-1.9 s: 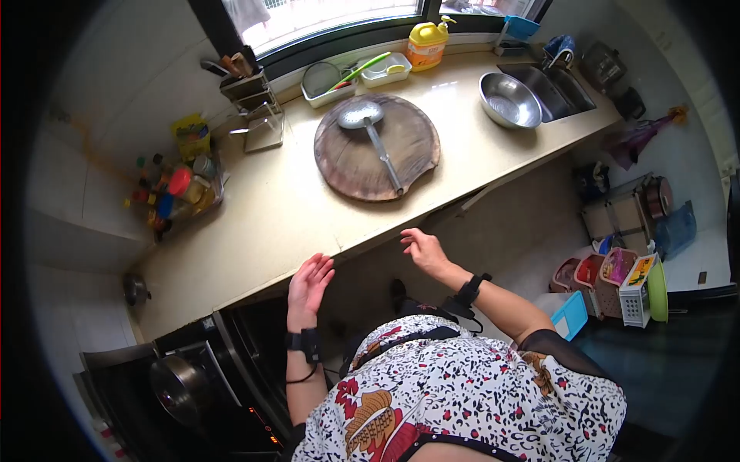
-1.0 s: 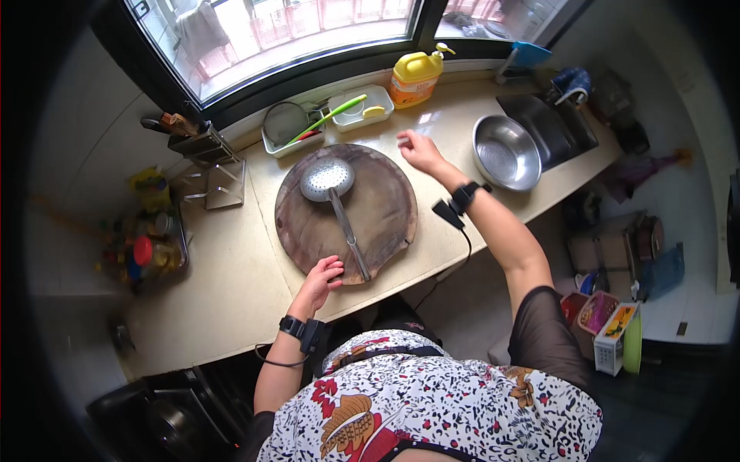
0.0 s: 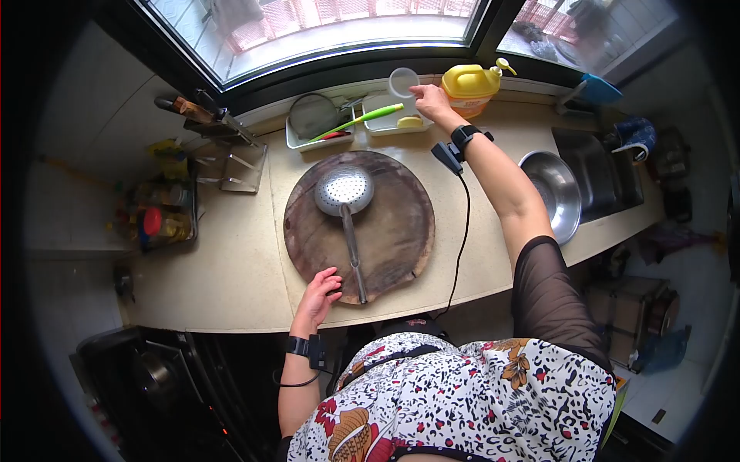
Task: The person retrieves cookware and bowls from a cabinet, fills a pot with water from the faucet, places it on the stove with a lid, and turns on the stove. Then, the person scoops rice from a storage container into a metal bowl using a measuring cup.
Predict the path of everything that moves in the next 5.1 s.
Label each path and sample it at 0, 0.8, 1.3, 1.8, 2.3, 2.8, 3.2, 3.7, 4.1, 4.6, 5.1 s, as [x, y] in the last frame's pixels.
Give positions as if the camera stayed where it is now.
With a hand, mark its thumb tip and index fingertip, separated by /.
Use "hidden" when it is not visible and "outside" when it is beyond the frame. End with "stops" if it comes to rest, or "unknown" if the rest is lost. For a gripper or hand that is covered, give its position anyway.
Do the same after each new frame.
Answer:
stainless steel bowl: [553, 194] [553, 194] [553, 194] [553, 194] [553, 194] [549, 202] [590, 254] [545, 358] [520, 366] [512, 355] [504, 357]
translucent plastic measuring cup: [404, 83] [465, 240] [514, 319] [577, 358] [590, 356] [568, 369] [539, 406] [508, 424] [508, 414] stops
left hand: [334, 280]/[335, 270] [334, 286]/[334, 274] [399, 327]/[400, 311] [528, 310]/[523, 300] [550, 233]/[544, 237] [540, 236]/[537, 233] [574, 291]/[571, 288] [531, 379]/[532, 375] [507, 383]/[508, 376] [499, 371]/[500, 365] [491, 370]/[492, 365]
right hand: [420, 100]/[411, 89] [465, 262]/[479, 252] [502, 337]/[534, 306] [573, 375]/[586, 344] [591, 360]/[594, 346] [568, 371]/[569, 363] [541, 406]/[539, 402] [510, 423]/[508, 420] [511, 413]/[509, 410] [509, 408]/[506, 408] [515, 411]/[513, 409]

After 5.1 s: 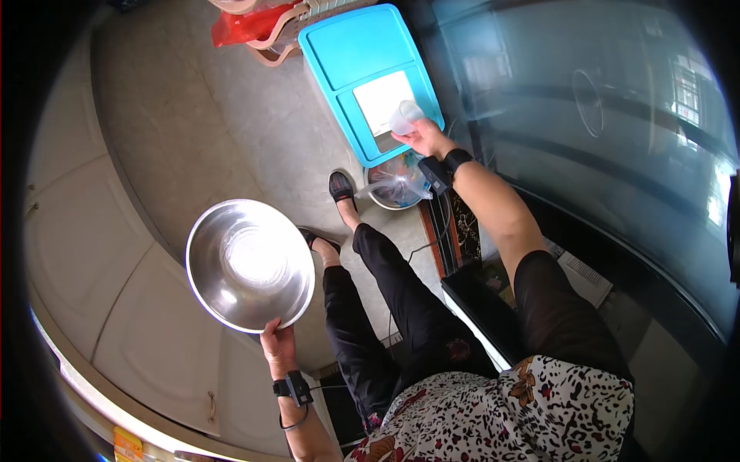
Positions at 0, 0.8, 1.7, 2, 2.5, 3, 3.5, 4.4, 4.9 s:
stainless steel bowl: [250, 266] [256, 259] [252, 257] [253, 257] [255, 254] [261, 246] [275, 228] [301, 214] [308, 218]
translucent plastic measuring cup: [406, 118] [395, 115] hidden hidden hidden [384, 124] [384, 123] [362, 170] [317, 242]
white sliding rice bin lid: [384, 102] [372, 84] stops
left hand: [276, 319]/[269, 307] [281, 312]/[272, 297] [273, 307]/[265, 293] [273, 306]/[266, 293] [276, 310]/[268, 296] [276, 310]/[265, 294] [279, 304]/[267, 285] [295, 296]/[289, 276] [299, 299]/[288, 278]
right hand: [404, 112]/[400, 110] [385, 123]/[387, 110] [373, 120]/[375, 113] [366, 123]/[365, 118] [367, 134]/[361, 128] [380, 133]/[374, 128] [392, 132]/[385, 125] [379, 188]/[372, 152] [342, 253]/[319, 228]

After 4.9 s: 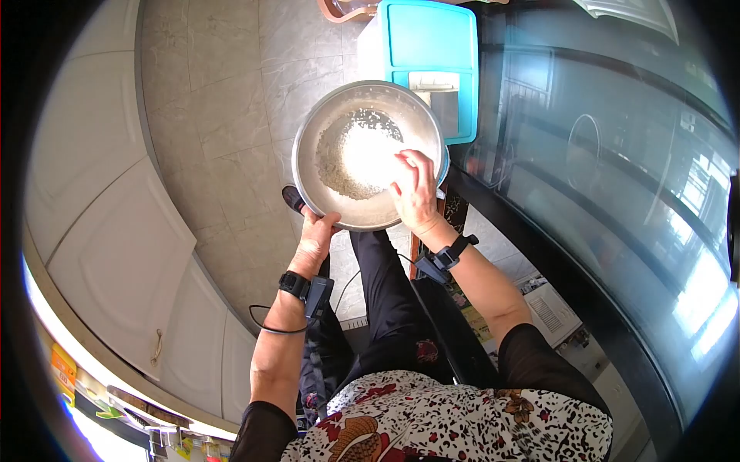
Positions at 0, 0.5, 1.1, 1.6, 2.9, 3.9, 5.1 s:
stainless steel bowl: [367, 156] [355, 153] [340, 151] [331, 156] [344, 151] [365, 145] [334, 153]
translucent plastic measuring cup: [390, 165] [400, 162] [463, 111] hidden [442, 110] [437, 145] [447, 108]
left hand: [337, 213]/[330, 196] [329, 213]/[326, 198] [326, 209]/[316, 193] [321, 207]/[310, 194] [329, 208]/[318, 193] [334, 210]/[330, 197] [322, 207]/[313, 193]
right hand: [398, 181]/[401, 154] [399, 174]/[415, 144] [452, 113]/[460, 119] [432, 104]/[440, 94] [441, 115]/[435, 111] [441, 166]/[463, 128] [437, 115]/[447, 113]

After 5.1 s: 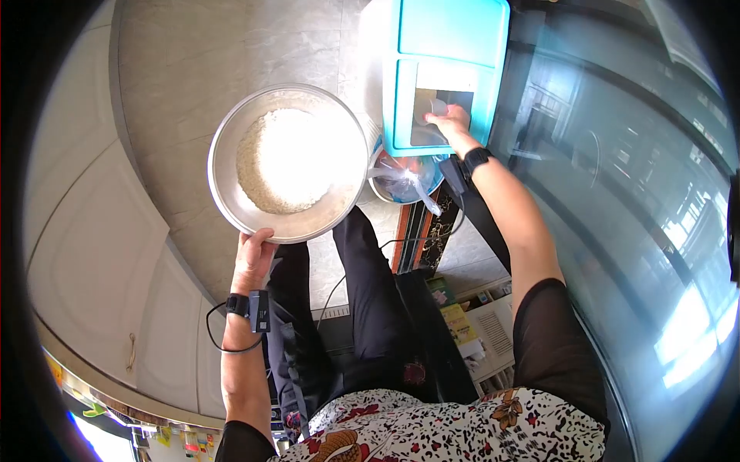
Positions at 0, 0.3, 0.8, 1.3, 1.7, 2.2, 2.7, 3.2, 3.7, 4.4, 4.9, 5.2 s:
stainless steel bowl: [288, 164] [282, 163] [280, 168] [287, 165] [293, 166] [297, 168] [304, 172] [301, 171] [294, 168] [291, 166] [290, 164] [291, 159]
translucent plastic measuring cup: [438, 109] hidden hidden hidden [415, 115] [427, 119] [347, 197] [307, 158] [300, 153] [297, 152] stops
white sliding rice bin lid: [446, 76] [446, 76] [446, 76] [446, 76] [446, 76] [446, 76] [446, 76] [446, 76] [446, 76] [440, 78] [435, 78] [412, 88]
right hand: [424, 117]/[438, 113] [416, 99]/[428, 89] [400, 107]/[401, 99] [403, 118]/[399, 110] [420, 125]/[415, 116] [437, 132]/[431, 122] [350, 217]/[364, 171] [333, 215]/[320, 204] [377, 147]/[371, 129] [442, 108]/[435, 94] [436, 137]/[433, 112] [413, 157]/[405, 138]

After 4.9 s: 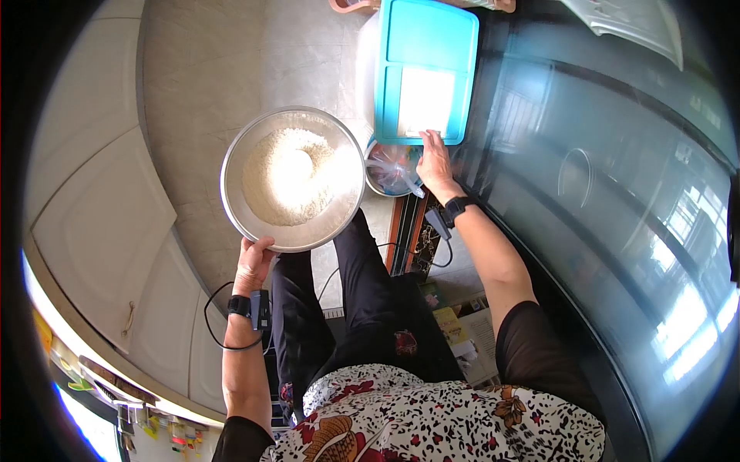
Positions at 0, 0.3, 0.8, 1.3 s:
stainless steel bowl: [293, 179] [293, 174] [271, 153] [147, 80]
translucent plastic measuring cup: [297, 167] [300, 163] [275, 142] [151, 67]
white sliding rice bin lid: [425, 102] [405, 110] [405, 110] hidden
left hand: [272, 238]/[268, 222] [273, 232]/[274, 219] [256, 225]/[254, 212] [129, 168]/[133, 156]
right hand: [424, 157]/[422, 134] [403, 175]/[396, 158] [371, 130]/[372, 123] [221, 1]/outside

